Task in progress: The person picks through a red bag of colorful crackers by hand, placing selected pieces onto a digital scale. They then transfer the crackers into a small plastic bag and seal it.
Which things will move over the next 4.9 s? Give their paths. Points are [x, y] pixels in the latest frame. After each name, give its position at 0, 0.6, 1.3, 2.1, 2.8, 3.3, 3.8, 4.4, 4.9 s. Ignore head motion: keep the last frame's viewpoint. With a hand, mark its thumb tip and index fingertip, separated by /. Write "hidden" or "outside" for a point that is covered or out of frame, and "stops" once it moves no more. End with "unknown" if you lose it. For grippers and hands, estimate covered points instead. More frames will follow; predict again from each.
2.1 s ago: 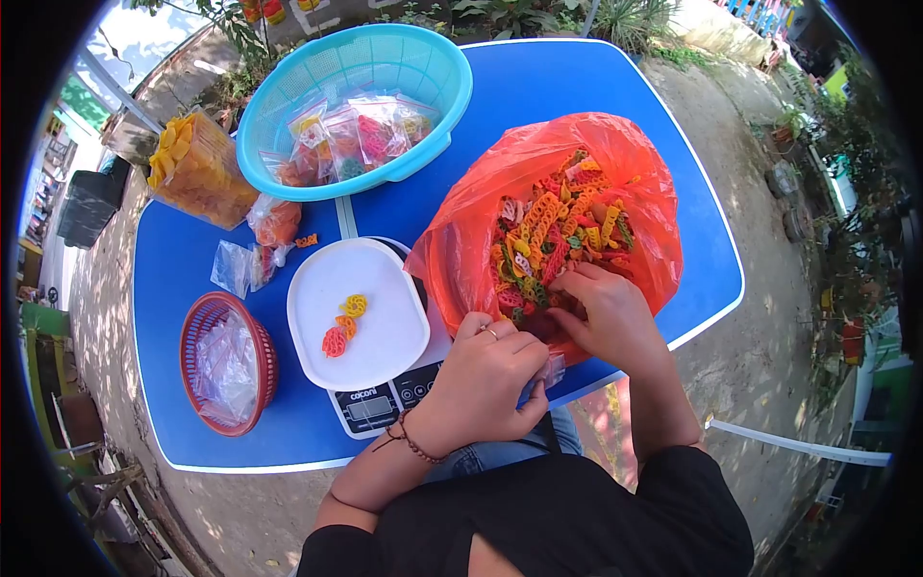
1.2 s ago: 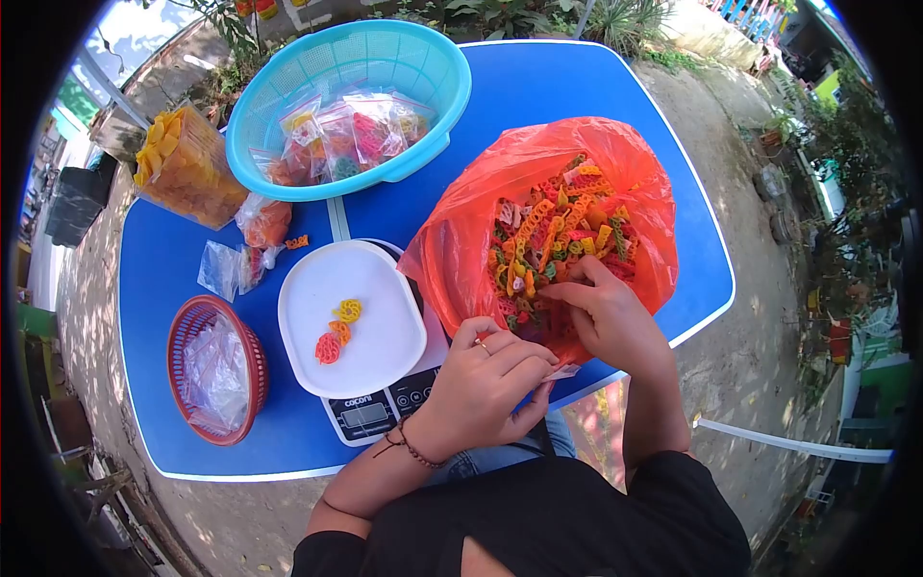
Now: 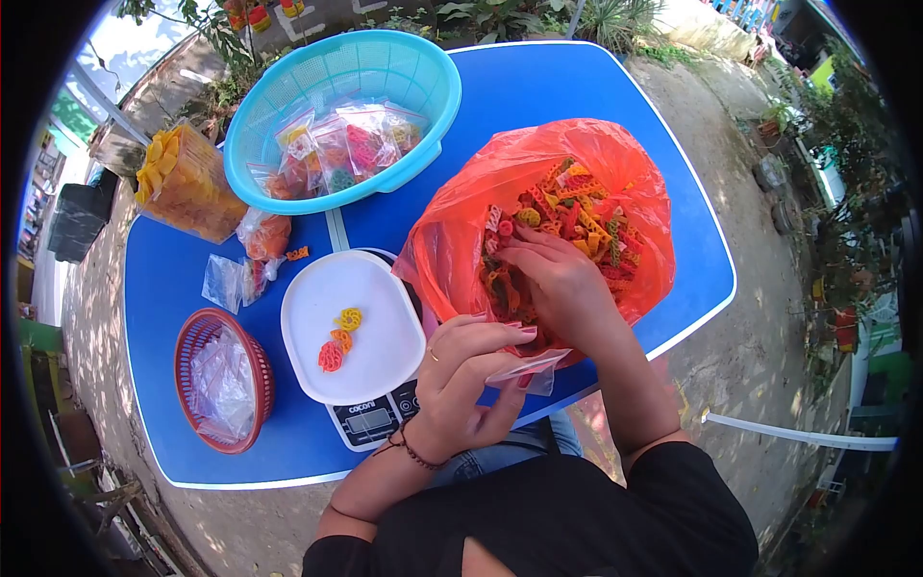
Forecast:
small clear zip bag: [531, 372] [476, 331] [522, 353] [480, 360] [273, 322] [275, 325] [278, 327] [281, 330] [300, 341]
orange lattice cracker: [342, 340] [342, 340] [342, 340] [342, 340] [342, 340] [367, 298] [369, 297] [376, 295] [368, 301]
yellow lattice cracker: [528, 218] [528, 218] [527, 245] [437, 299] [359, 347] stops
left hand: [529, 369]/[520, 359] [463, 332]/[469, 305] [522, 356]/[515, 340] [484, 364]/[478, 342] [263, 311]/[262, 295] [263, 315]/[260, 301] unknown
right hand: [526, 272]/[506, 253] [567, 243]/[549, 220] [539, 252]/[543, 242] [529, 275]/[534, 257] [358, 323]/[341, 312] [373, 302]/[361, 294] [373, 311]/[358, 312] [353, 346]/[334, 331] [371, 330]/[358, 317]

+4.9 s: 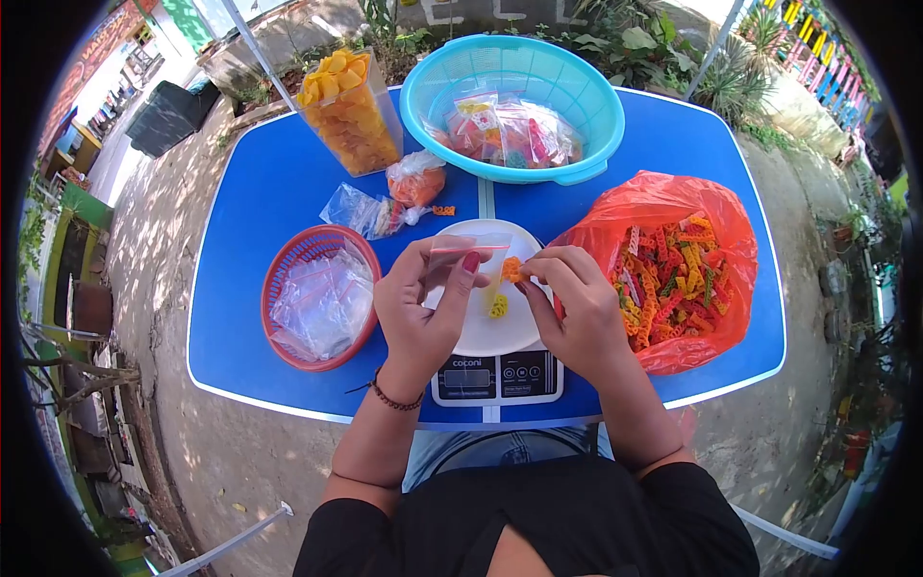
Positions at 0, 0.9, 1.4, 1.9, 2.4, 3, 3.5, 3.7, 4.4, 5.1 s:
small clear zip bag: [475, 274] [511, 257] [469, 260] [437, 249] [429, 238] [473, 269] [483, 300] [487, 299] [462, 274] [485, 297]
red lattice cracker: [459, 310] [459, 310] [459, 310] [459, 310] [482, 312] [539, 265] [523, 283] [506, 292] [460, 302] [457, 298]
yellow lattice cracker: [496, 306] [496, 306] [496, 306] [496, 306] [496, 306] [496, 306] [498, 301] [499, 299] [503, 291] [523, 286]
left hand: [472, 260]/[468, 244] [507, 245]/[505, 236] [471, 253]/[469, 239] [437, 245]/[430, 225] [423, 237]/[433, 220] [474, 262]/[474, 248] [513, 311]/[506, 285] [512, 307]/[510, 280] [457, 252]/[466, 242] [511, 311]/[502, 281]
right hand: [530, 288]/[528, 273] [569, 272]/[560, 246] [537, 270]/[529, 262] [498, 313]/[478, 291] [500, 314]/[487, 293] [539, 276]/[535, 256] [526, 290]/[534, 277] [522, 293]/[519, 275] [510, 303]/[509, 290] [527, 294]/[539, 275]

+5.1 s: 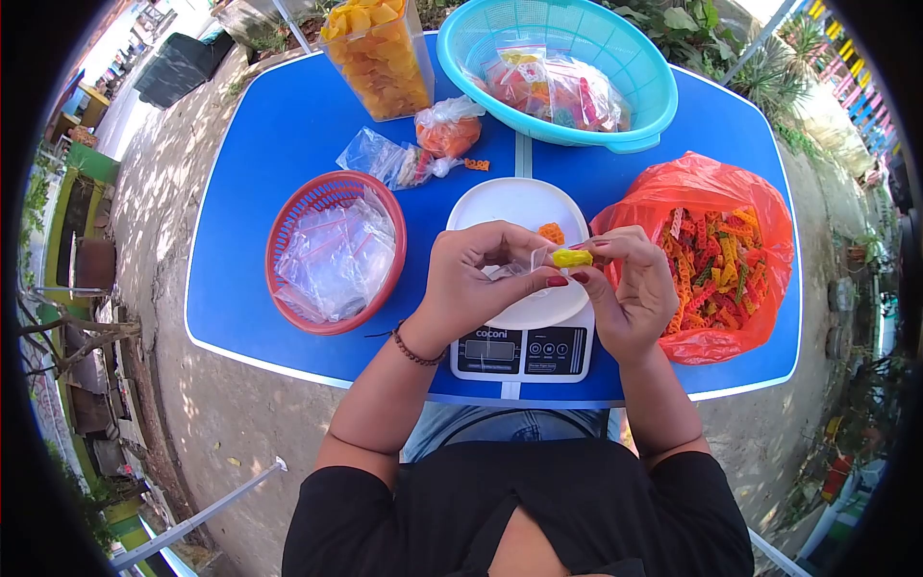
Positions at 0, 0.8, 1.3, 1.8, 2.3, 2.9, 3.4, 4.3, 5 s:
small clear zip bag: [525, 265] [484, 223] [504, 240] [535, 261] [528, 268] [531, 271] [498, 223] [530, 266] [535, 257]
orange lattice cracker: [549, 234] [549, 234] [549, 234] [549, 234] [549, 234] [549, 234] [549, 244] [567, 258] [554, 267]
yellow lattice cracker: [529, 247] [529, 247] [552, 250] [590, 235] [591, 251] [539, 234] [501, 222] hidden hidden
yellow lattice cracker: [571, 258] [485, 232] [504, 250] [531, 282] hidden hidden [505, 245] hidden [528, 291]
left hand: [551, 284]/[546, 249] [462, 195]/[483, 183] [500, 209]/[509, 197] [548, 261]/[550, 238] [558, 285]/[551, 255] [554, 285]/[554, 250] [476, 194]/[498, 182] [554, 281]/[553, 239] [547, 263]/[554, 238]
right hand: [575, 268]/[592, 249] [542, 274]/[532, 247] [557, 257]/[556, 240] [596, 250]/[609, 230] [588, 263]/[610, 251] [576, 275]/[571, 258] [565, 258]/[561, 237] [572, 262]/[580, 249] [552, 285]/[562, 254]

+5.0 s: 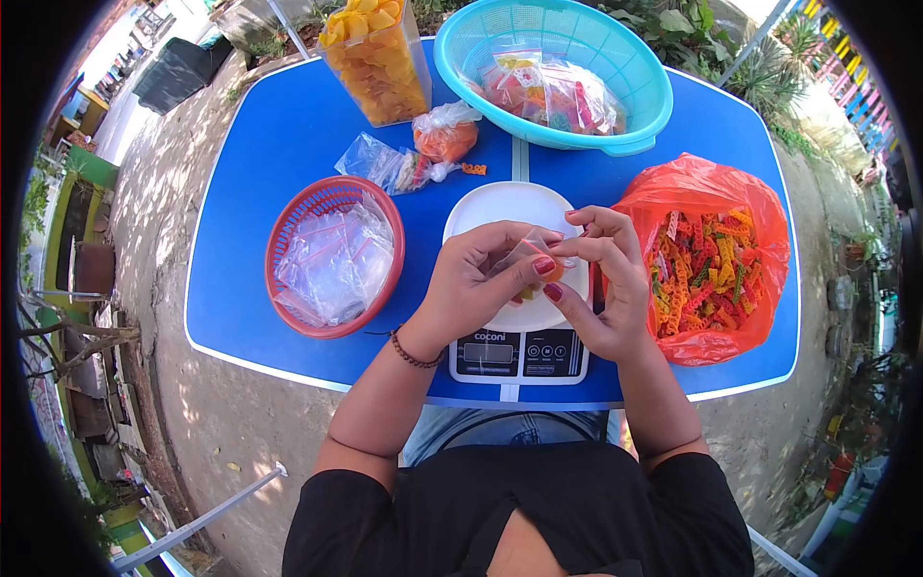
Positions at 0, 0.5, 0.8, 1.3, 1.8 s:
small clear zip bag: [532, 260] [540, 261] [536, 258] [543, 250] [555, 263]
yellow lattice cracker: [525, 293] [522, 281] [517, 275] hidden hidden
left hand: [544, 265]/[551, 240] [553, 297]/[560, 248] [550, 289]/[555, 239] [541, 266]/[546, 239] [538, 255]/[533, 246]
right hand: [549, 287]/[559, 256] [566, 267]/[580, 262] [558, 275]/[554, 248] [577, 256]/[587, 239] [589, 260]/[594, 257]

